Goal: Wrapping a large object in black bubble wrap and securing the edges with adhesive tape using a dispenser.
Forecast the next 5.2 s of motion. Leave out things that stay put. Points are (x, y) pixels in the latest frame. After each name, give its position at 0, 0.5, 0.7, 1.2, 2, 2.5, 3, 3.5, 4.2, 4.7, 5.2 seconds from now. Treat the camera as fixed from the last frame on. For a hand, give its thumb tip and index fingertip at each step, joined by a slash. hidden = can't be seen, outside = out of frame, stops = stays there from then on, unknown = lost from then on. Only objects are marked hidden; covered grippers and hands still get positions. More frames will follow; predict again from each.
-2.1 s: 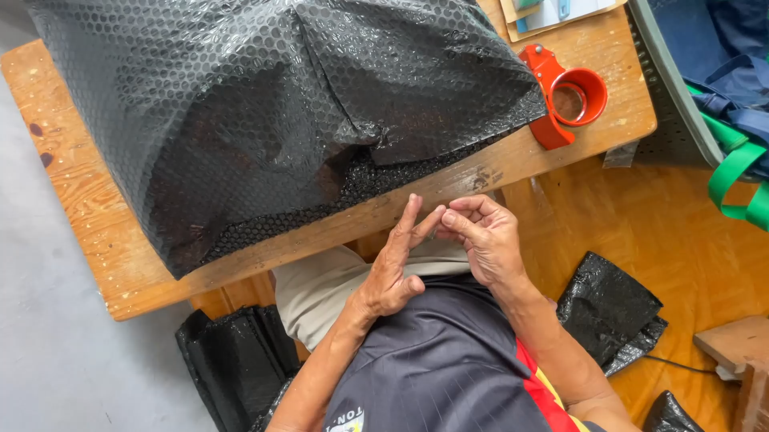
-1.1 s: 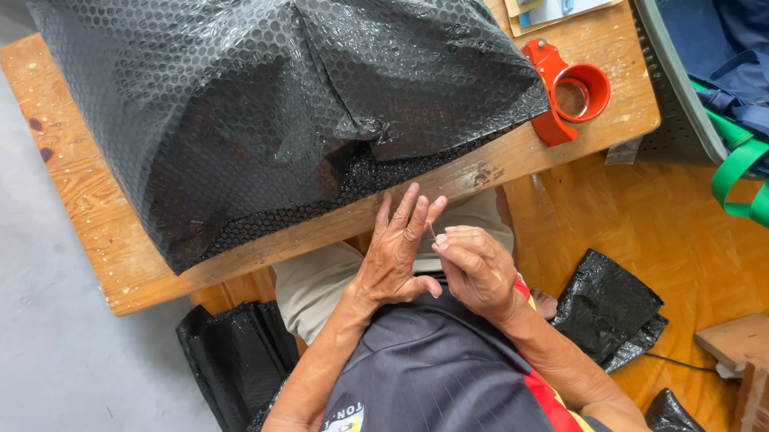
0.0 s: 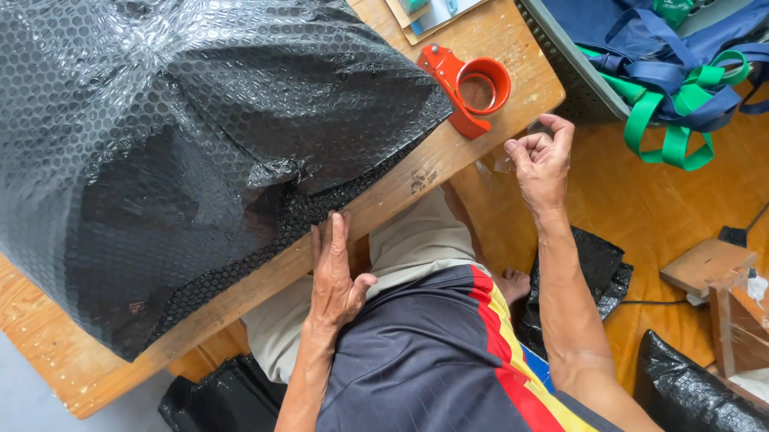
orange tape dispenser: (464, 90) (464, 90) (464, 90) (485, 126) (380, 267) (365, 276) (365, 279) (364, 280) (368, 273) (365, 272) (375, 267)
left hand: (380, 285)/(338, 216) (379, 276)/(336, 214) (379, 273)/(337, 213) (358, 259)/(351, 221) (318, 253)/(318, 226) (320, 256)/(305, 240) (312, 257)/(292, 243) (309, 257)/(286, 243) (312, 259)/(284, 244) (316, 260)/(283, 243) (357, 265)/(321, 255)
right hand: (511, 141)/(545, 119) (507, 142)/(556, 119) (495, 121)/(520, 107) (469, 153)/(495, 145) (384, 291)/(384, 278) (370, 312)/(375, 280) (368, 310)/(375, 285) (369, 312)/(374, 286) (370, 308)/(375, 284) (367, 308)/(374, 284) (371, 302)/(381, 280)

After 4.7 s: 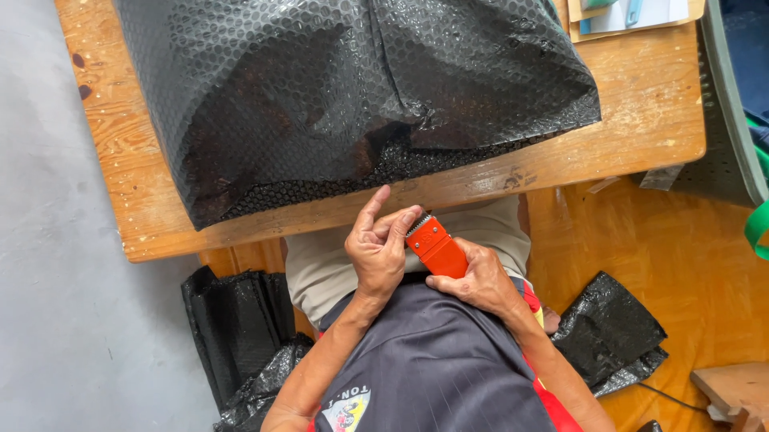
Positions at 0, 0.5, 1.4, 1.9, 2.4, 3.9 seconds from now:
orange tape dispenser: (437, 247) (449, 247) (564, 214) (617, 91) (618, 103) (618, 103)
strip of clear tape: hidden hidden (484, 229) (483, 217) (474, 210) (580, 205)
left hand: (409, 216)/(383, 187) (449, 236)/(428, 212) (487, 276)/(465, 218) (422, 249)/(448, 183) (384, 209)/(442, 174) (426, 234)/(421, 167)
right hand: (428, 282)/(440, 263) (433, 278)/(449, 262) (525, 224)/(553, 227) (587, 107)/(602, 105) (586, 161)/(584, 156) (587, 198)/(595, 205)

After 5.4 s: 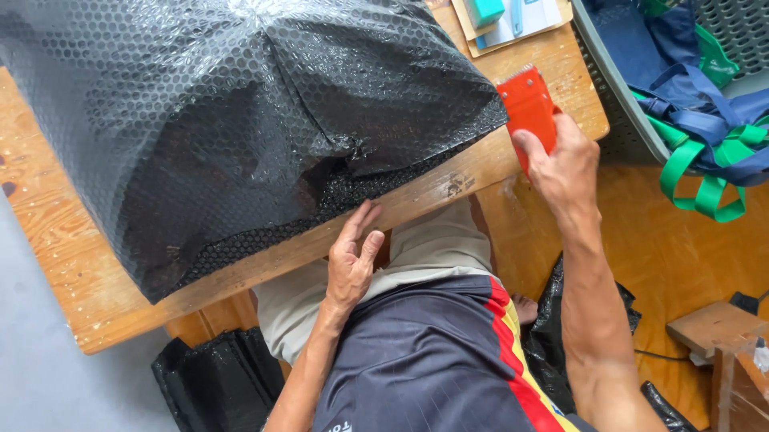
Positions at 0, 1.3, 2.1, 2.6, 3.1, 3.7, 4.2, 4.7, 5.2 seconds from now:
orange tape dispenser: (530, 116) (383, 264) (388, 269) (386, 268) (385, 264) (405, 266) (437, 251) (530, 94) (516, 89)
left hand: (382, 237)/(369, 201) (339, 235)/(340, 224) (336, 239)/(325, 224) (336, 240)/(321, 222) (342, 240)/(325, 220) (381, 252)/(395, 245) (446, 292)/(453, 287) (413, 286)/(388, 218) (332, 254)/(369, 199)
right hand: (514, 138)/(536, 133) (385, 304)/(390, 270) (386, 305)/(393, 281) (387, 304)/(396, 281) (387, 300)/(397, 278) (400, 306)/(408, 291) (446, 283)/(439, 269) (508, 113)/(532, 113) (508, 106)/(551, 71)

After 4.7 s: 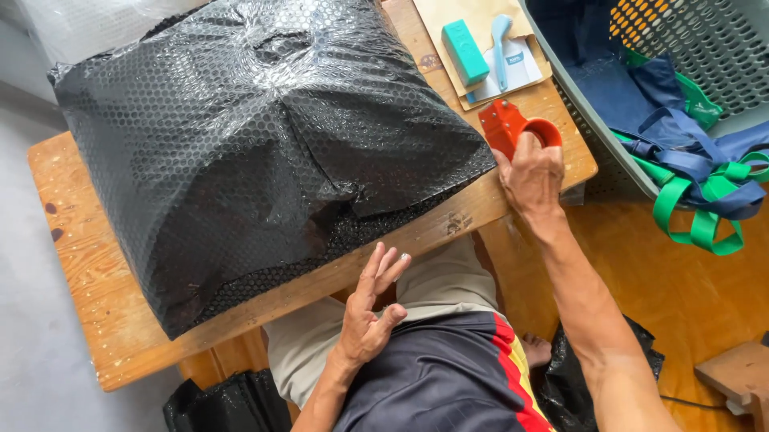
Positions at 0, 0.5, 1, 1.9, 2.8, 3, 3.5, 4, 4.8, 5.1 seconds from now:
orange tape dispenser: (517, 131) (499, 127) (505, 130) stops
strip of clear tape: (406, 260) (396, 249) (405, 252) (395, 263) (400, 265) (454, 244) (595, 164) (595, 158) (603, 161) (603, 161)
left hand: (408, 311)/(384, 248) (331, 282)/(367, 230) (384, 321)/(369, 234) (360, 300)/(401, 258) (410, 321)/(386, 231) (411, 305)/(381, 224) (403, 288)/(372, 224) (405, 283)/(374, 225) (405, 278)/(375, 227) (400, 276)/(373, 231)
right hand: (496, 149)/(518, 148) (491, 142)/(528, 111) (419, 239)/(403, 243) (401, 272)/(399, 269) (414, 272)/(413, 270) (466, 242)/(464, 244) (597, 161)/(610, 164) (593, 155)/(613, 154) (630, 157)/(645, 154) (637, 173)/(644, 163)

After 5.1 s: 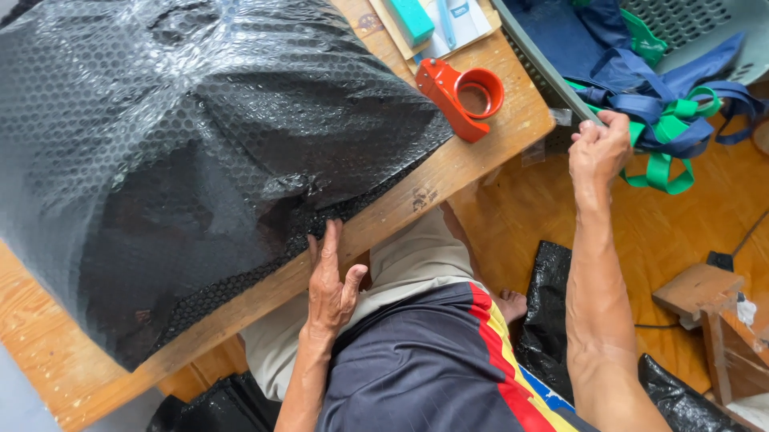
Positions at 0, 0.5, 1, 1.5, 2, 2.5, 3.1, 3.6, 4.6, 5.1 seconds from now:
large black bubble-wrapped package: (204, 156) (204, 156) (218, 148) (219, 147) (218, 149) (214, 151) (215, 151) (212, 158) (206, 157) (201, 156)
left hand: (368, 268)/(333, 225) (286, 263)/(247, 250) (282, 217)/(263, 199) (285, 193)/(274, 191) (303, 175)/(275, 181) (299, 172)/(302, 183) (302, 171)/(304, 183) (333, 189)/(315, 174) (329, 179)/(323, 158) (337, 179)/(327, 156)
right hand: (593, 127)/(599, 116) (370, 177)/(366, 157) (304, 187)/(299, 177) (298, 184)/(317, 166) (322, 197)/(318, 193) (315, 199)/(318, 188) (313, 178)/(309, 170) (319, 177)/(310, 178) (358, 166)/(355, 146) (376, 137)/(369, 75)

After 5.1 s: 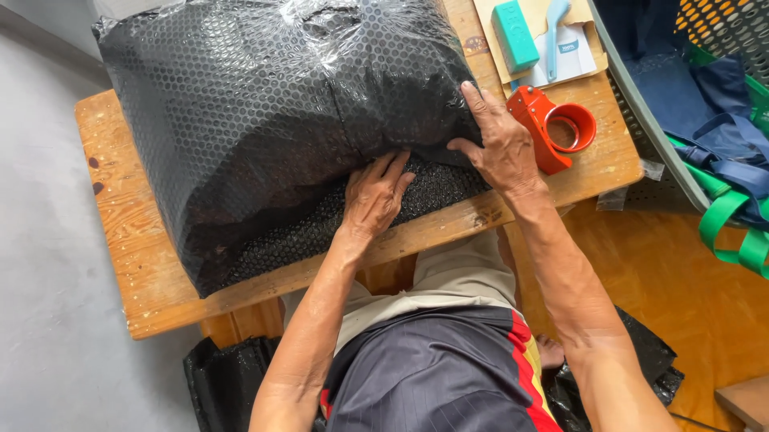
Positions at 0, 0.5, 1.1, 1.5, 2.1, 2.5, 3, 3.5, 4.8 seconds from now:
large black bubble-wrapped package: (300, 130) (295, 130) (297, 127) (297, 131) (313, 130) (310, 131) (319, 133) stops
left hand: (410, 176)/(406, 153) (413, 177)/(406, 150) (427, 178)/(418, 150) (433, 181)/(419, 148) (421, 190)/(413, 161) (409, 196)/(402, 180) (315, 199)/(297, 195) (287, 213)/(299, 225) (212, 228)/(257, 229)
right hand: (455, 145)/(466, 85) (451, 138)/(468, 84) (455, 136)/(476, 91) (433, 186)/(458, 145) (389, 169)/(399, 155) (376, 183)/(378, 162) (363, 187)/(376, 158) (358, 186)/(374, 163) (363, 191)/(376, 161)

